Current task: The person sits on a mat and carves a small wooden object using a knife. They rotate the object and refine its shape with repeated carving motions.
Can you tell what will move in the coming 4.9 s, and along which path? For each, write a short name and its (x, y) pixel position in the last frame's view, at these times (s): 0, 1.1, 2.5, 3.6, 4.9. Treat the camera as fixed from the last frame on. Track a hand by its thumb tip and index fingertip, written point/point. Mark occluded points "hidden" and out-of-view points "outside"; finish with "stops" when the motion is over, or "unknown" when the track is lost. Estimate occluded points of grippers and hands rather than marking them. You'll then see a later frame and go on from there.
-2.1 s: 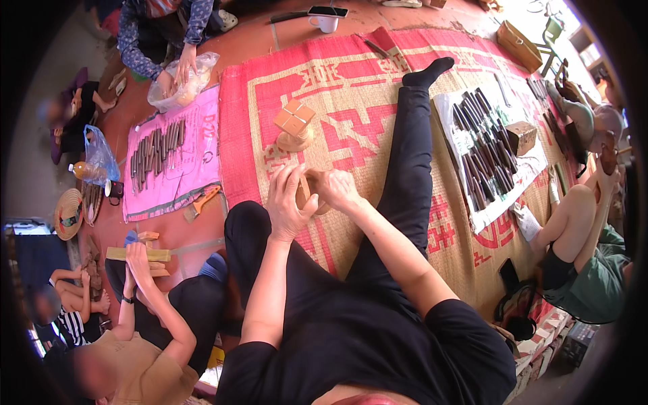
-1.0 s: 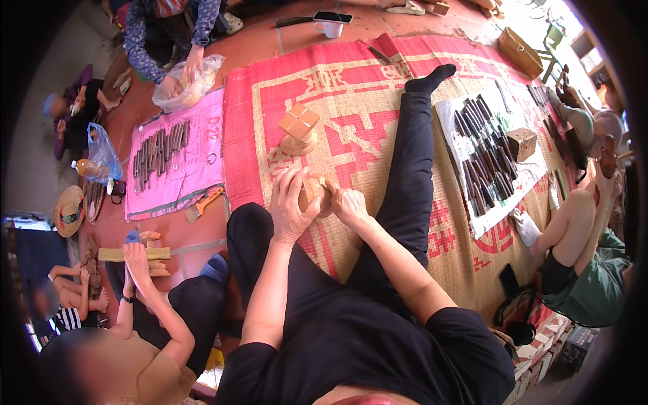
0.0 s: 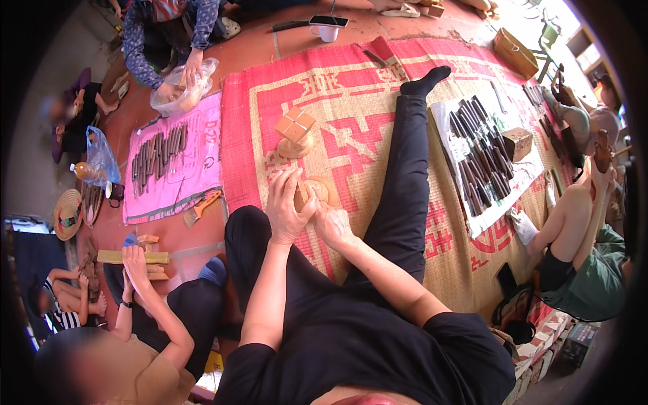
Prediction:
small carving knife: (311, 192) (330, 192) (331, 194) (331, 194) (321, 197)
right hand: (311, 214)/(311, 185) (332, 211)/(333, 186) (332, 212)/(335, 186) (332, 214)/(333, 188) (324, 208)/(317, 183)

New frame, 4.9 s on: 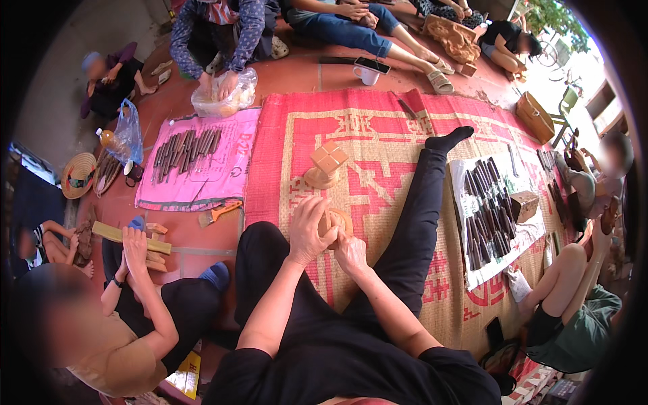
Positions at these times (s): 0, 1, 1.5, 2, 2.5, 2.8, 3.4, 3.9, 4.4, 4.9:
small carving knife: (337, 229) (345, 221) (341, 218) (381, 123) (366, 110) (364, 215) (346, 219) (343, 229) stops
right hand: (337, 240)/(337, 215) (352, 236)/(349, 216) (349, 231)/(344, 211) (381, 132)/(383, 100) (367, 117)/(368, 95) (366, 224)/(363, 203) (350, 233)/(345, 212) (341, 234)/(337, 213) (338, 235)/(337, 216) (346, 238)/(343, 217)

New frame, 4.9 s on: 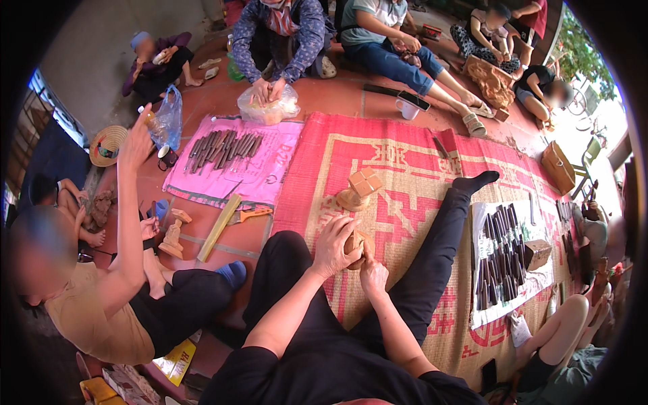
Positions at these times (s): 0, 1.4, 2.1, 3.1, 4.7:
small carving knife: (364, 254) (375, 243) (387, 209) (362, 249) (366, 244)
right hand: (363, 261)/(365, 241) (377, 252)/(376, 235) (385, 223)/(386, 202) (364, 261)/(365, 245) (369, 251)/(368, 236)

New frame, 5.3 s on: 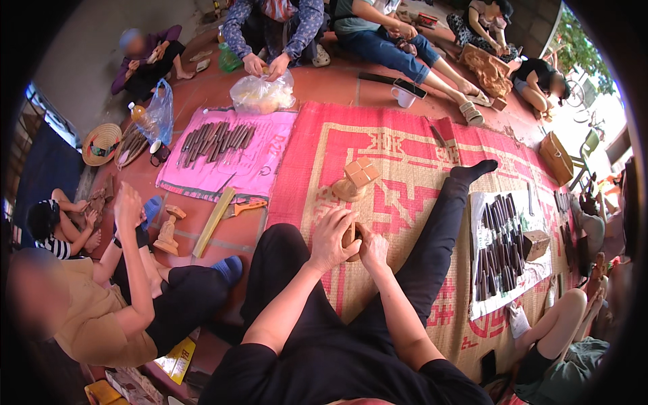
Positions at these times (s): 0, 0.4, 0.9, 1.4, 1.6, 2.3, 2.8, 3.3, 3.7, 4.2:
right hand: (360, 234)/(356, 225) (356, 230)/(354, 224) (363, 230)/(359, 225) (367, 232)/(362, 224) (356, 234)/(350, 222) (366, 233)/(361, 224) (363, 238)/(357, 225) (356, 239)/(350, 224) (356, 247)/(356, 228) (363, 249)/(367, 230)

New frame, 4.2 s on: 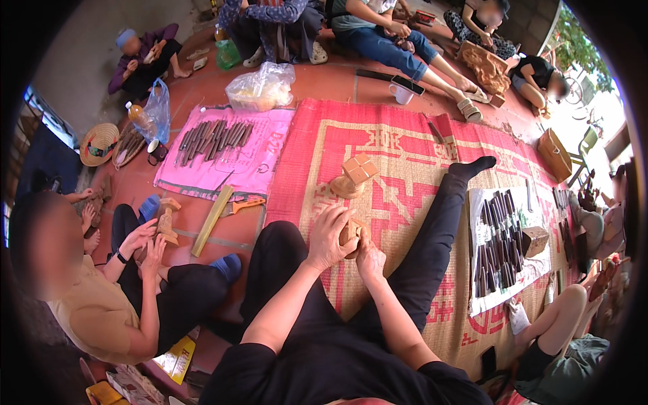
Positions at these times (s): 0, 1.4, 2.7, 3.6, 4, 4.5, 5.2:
small carving knife: (360, 231) (354, 239) (348, 236) (356, 231) (347, 231) (353, 233) (344, 235)
left hand: (355, 238)/(352, 211) (351, 234)/(347, 208) (346, 231)/(330, 205) (350, 228)/(335, 202) (350, 229)/(336, 203) (351, 231)/(339, 204) (344, 230)/(334, 204)
right hand: (361, 246)/(364, 227) (354, 258)/(361, 231) (348, 253)/(354, 224) (356, 246)/(363, 220) (349, 249)/(352, 222) (350, 249)/(360, 227) (344, 256)/(354, 228)

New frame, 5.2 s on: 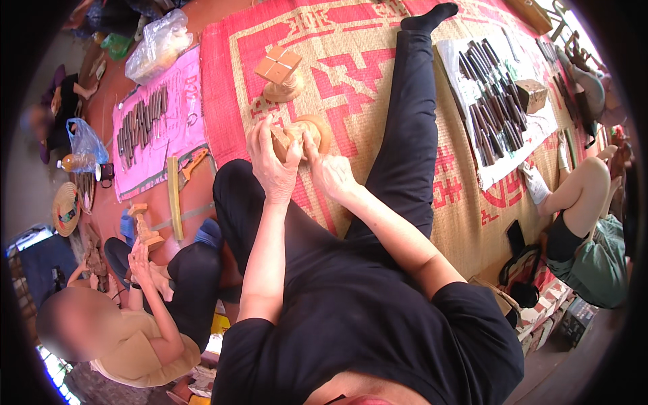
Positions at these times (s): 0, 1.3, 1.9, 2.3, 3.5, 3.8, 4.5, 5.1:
small carving knife: (305, 142) (308, 140) (300, 134) (298, 137) (312, 139) (317, 129) (318, 131) (312, 132)
right hand: (315, 164)/(312, 129) (311, 157)/(312, 132) (309, 153)/(304, 127) (309, 150)/(302, 128) (310, 155)/(311, 135) (322, 137)/(315, 126) (321, 140)/(317, 128) (317, 144)/(314, 130)

